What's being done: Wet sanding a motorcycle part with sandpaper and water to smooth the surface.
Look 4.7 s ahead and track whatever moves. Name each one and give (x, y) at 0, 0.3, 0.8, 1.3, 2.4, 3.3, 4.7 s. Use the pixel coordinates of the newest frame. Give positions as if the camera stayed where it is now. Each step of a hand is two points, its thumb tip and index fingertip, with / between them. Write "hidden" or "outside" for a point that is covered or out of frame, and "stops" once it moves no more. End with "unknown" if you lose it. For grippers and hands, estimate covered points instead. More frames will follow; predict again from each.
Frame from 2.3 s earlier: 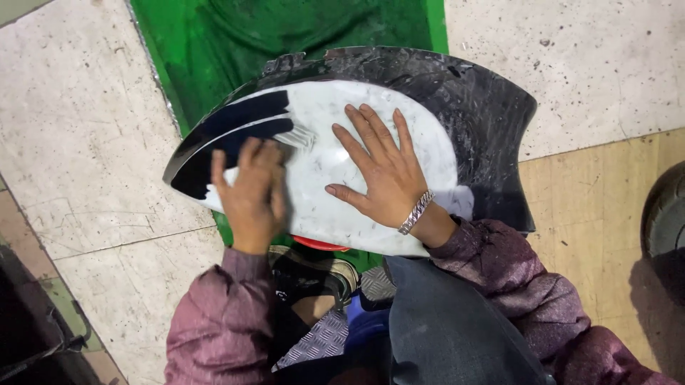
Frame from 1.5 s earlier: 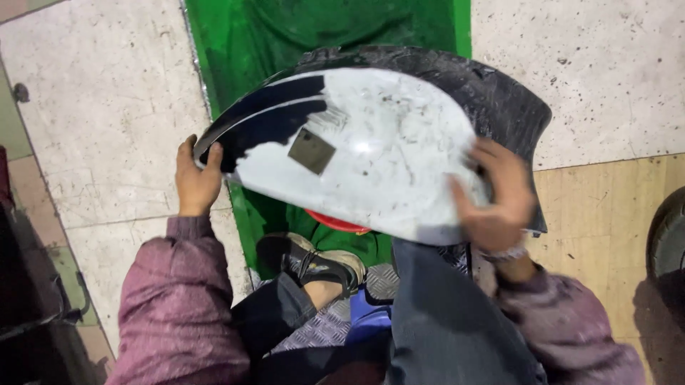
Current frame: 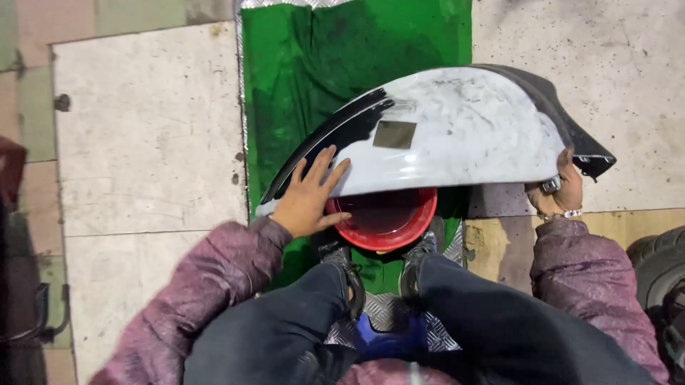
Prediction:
black and white motorcycle side panel: (439, 134) (410, 140) (405, 156) (382, 145) (385, 146) (382, 147) (373, 145)
small square of sandpaper: (395, 135) (395, 135) (395, 135) (329, 161) hidden hidden (310, 131)
left hand: (349, 215)/(348, 161) (332, 198)/(326, 167) (337, 227)/(334, 208) (353, 226)/(337, 210) (358, 220)/(348, 193) (354, 219)/(346, 193) (363, 219)/(337, 179)
right hand: (569, 146)/(542, 126) (537, 147)/(522, 145) (544, 173)/(535, 180) (382, 181)/(370, 151) (403, 221)/(392, 216) (432, 229)/(400, 223) (357, 167)/(342, 159)

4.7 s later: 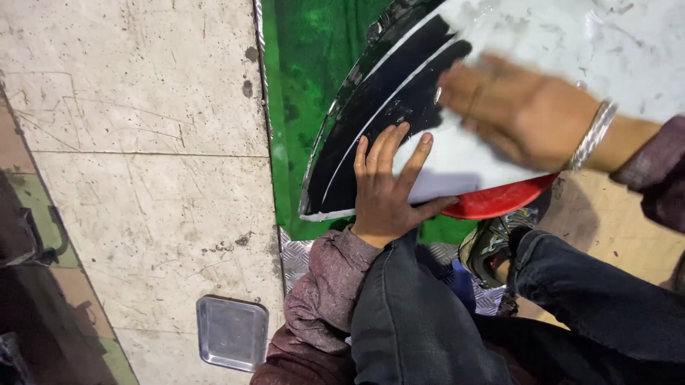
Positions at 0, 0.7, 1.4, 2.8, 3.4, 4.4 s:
small square of sandpaper: (460, 94) (457, 112) (446, 114) (470, 58) (452, 103) (460, 106)
left hand: (459, 199)/(426, 139) (458, 198)/(428, 141) (456, 200)/(414, 144) (455, 198)/(416, 145) (456, 199)/(416, 145) (455, 200)/(410, 144)
right hand: (465, 123)/(440, 107) (468, 151)/(436, 130) (459, 151)/(425, 134) (478, 85)/(444, 60) (469, 136)/(432, 118) (475, 142)/(437, 109)

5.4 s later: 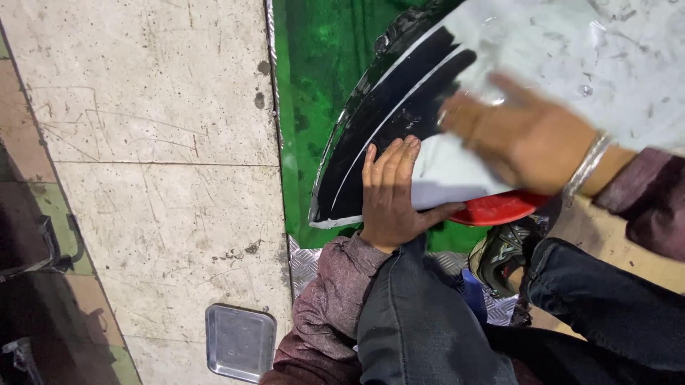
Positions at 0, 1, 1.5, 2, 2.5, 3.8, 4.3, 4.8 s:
small square of sandpaper: (462, 115) (446, 147) (481, 88) (445, 153) (485, 72) (444, 149) (487, 66) (442, 140)
right hand: (481, 152)/(448, 140) (481, 182)/(420, 160) (479, 130)/(455, 95) (469, 191)/(431, 178) (485, 111)/(461, 79) (481, 187)/(421, 170) (488, 104)/(465, 76) (457, 182)/(423, 160)

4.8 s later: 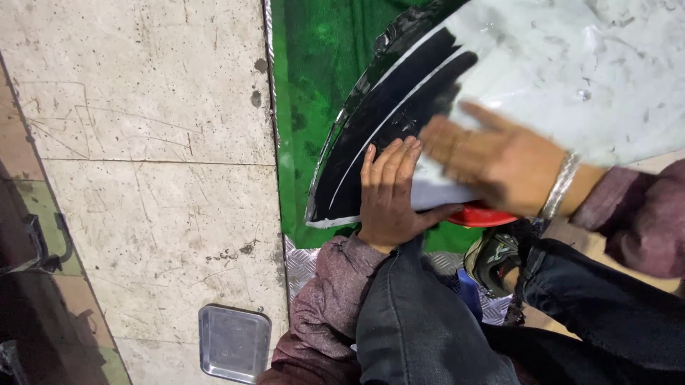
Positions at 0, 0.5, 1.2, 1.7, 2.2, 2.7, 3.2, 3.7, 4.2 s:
small square of sandpaper: (443, 141) (447, 102) (467, 76) (486, 61) (446, 132) (492, 55) (447, 127) (442, 132) (476, 88)
right hand: (458, 183)/(424, 161) (458, 134)/(430, 118) (475, 102)/(474, 120) (481, 90)/(460, 60) (453, 171)/(425, 152) (487, 89)/(469, 56) (464, 175)/(453, 166) (467, 160)/(430, 152) (472, 125)/(451, 95)

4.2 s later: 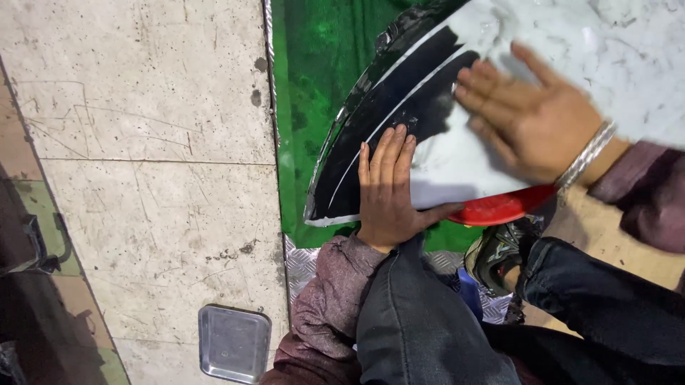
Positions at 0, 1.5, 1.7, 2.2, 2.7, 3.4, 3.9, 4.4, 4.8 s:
small square of sandpaper: (475, 88) (476, 88) (451, 138) (486, 69) (445, 136) (464, 98) (440, 150) (470, 80) (478, 77)
right hand: (472, 125)/(451, 95) (477, 130)/(453, 97) (468, 166)/(430, 155) (487, 107)/(466, 75) (473, 182)/(447, 177) (477, 131)/(464, 134) (455, 192)/(418, 166) (474, 114)/(446, 92) (478, 117)/(455, 86)

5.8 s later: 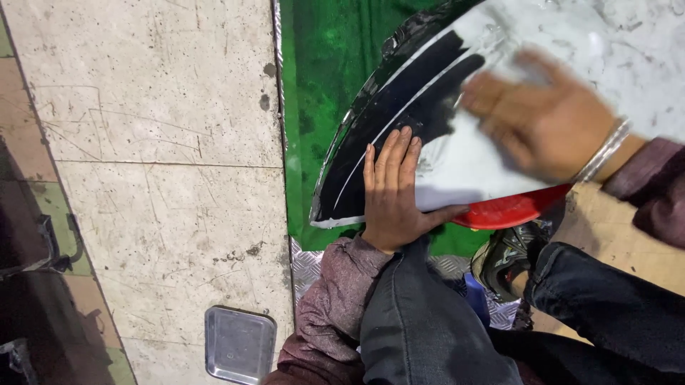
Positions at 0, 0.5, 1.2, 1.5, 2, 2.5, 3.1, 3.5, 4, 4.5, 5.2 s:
small square of sandpaper: (481, 95) (473, 113) (484, 96) (490, 81) (457, 140) (452, 149) (456, 141) (446, 157) (451, 147) (486, 86) (461, 129)
right hand: (488, 124)/(463, 113) (474, 151)/(467, 150) (481, 133)/(461, 102) (494, 117)/(470, 84) (479, 168)/(462, 183) (482, 179)/(435, 172) (480, 179)/(455, 182) (454, 201)/(435, 188) (480, 177)/(433, 166) (486, 120)/(467, 93) (464, 160)/(453, 160)

